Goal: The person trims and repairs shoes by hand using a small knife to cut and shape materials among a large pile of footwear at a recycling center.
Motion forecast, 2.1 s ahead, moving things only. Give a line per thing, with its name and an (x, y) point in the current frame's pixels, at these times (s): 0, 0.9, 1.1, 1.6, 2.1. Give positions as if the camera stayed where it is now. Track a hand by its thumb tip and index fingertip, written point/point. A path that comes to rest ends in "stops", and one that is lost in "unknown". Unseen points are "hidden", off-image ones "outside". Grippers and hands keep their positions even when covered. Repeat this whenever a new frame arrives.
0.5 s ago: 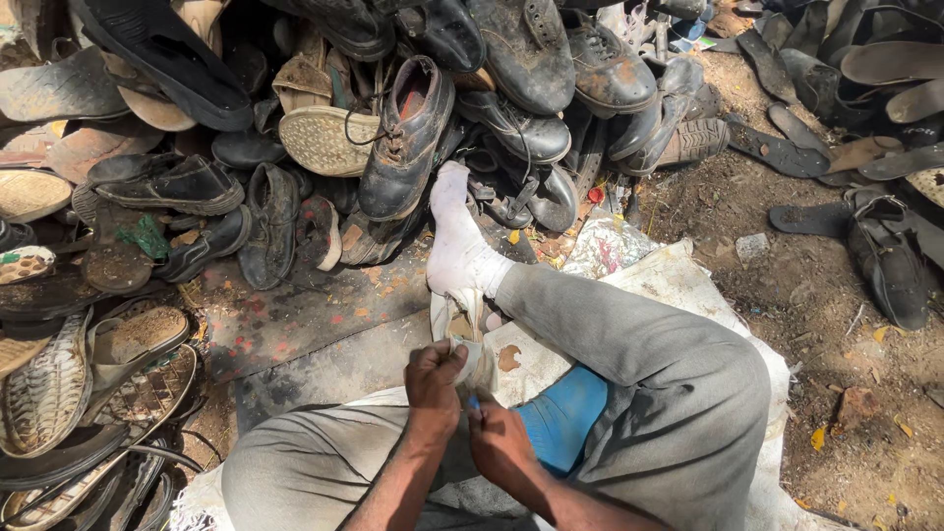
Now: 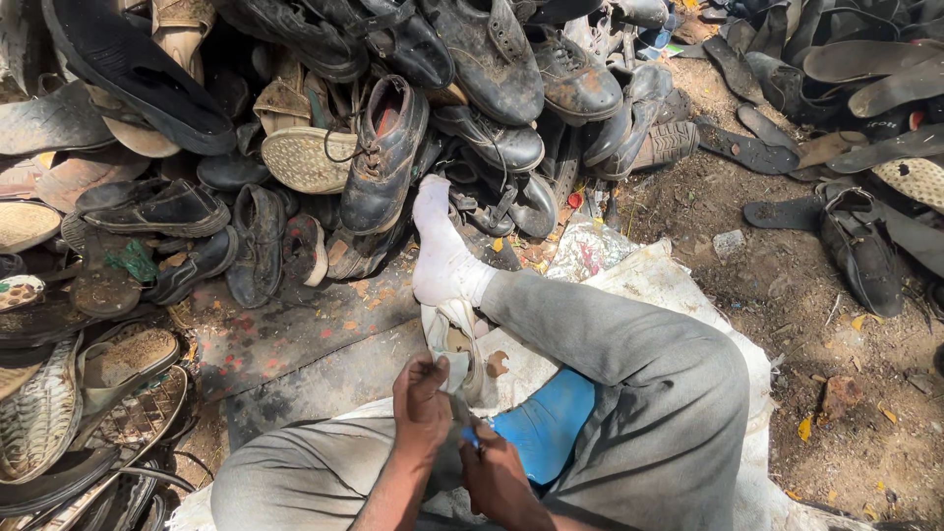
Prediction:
worn white shoe: (459, 351) (480, 330) (484, 327) (486, 324) (476, 318)
small blue-handled knife: (466, 426) (501, 422) (489, 428) (509, 379) (488, 389)
left hand: (447, 364)/(448, 367) (510, 348)/(494, 353) (507, 334)/(498, 344) (509, 332)/(503, 343) (494, 323)/(496, 324)
right hand: (466, 446)/(463, 433) (498, 436)/(493, 418) (488, 456)/(482, 440) (511, 385)/(513, 371) (483, 409)/(490, 382)

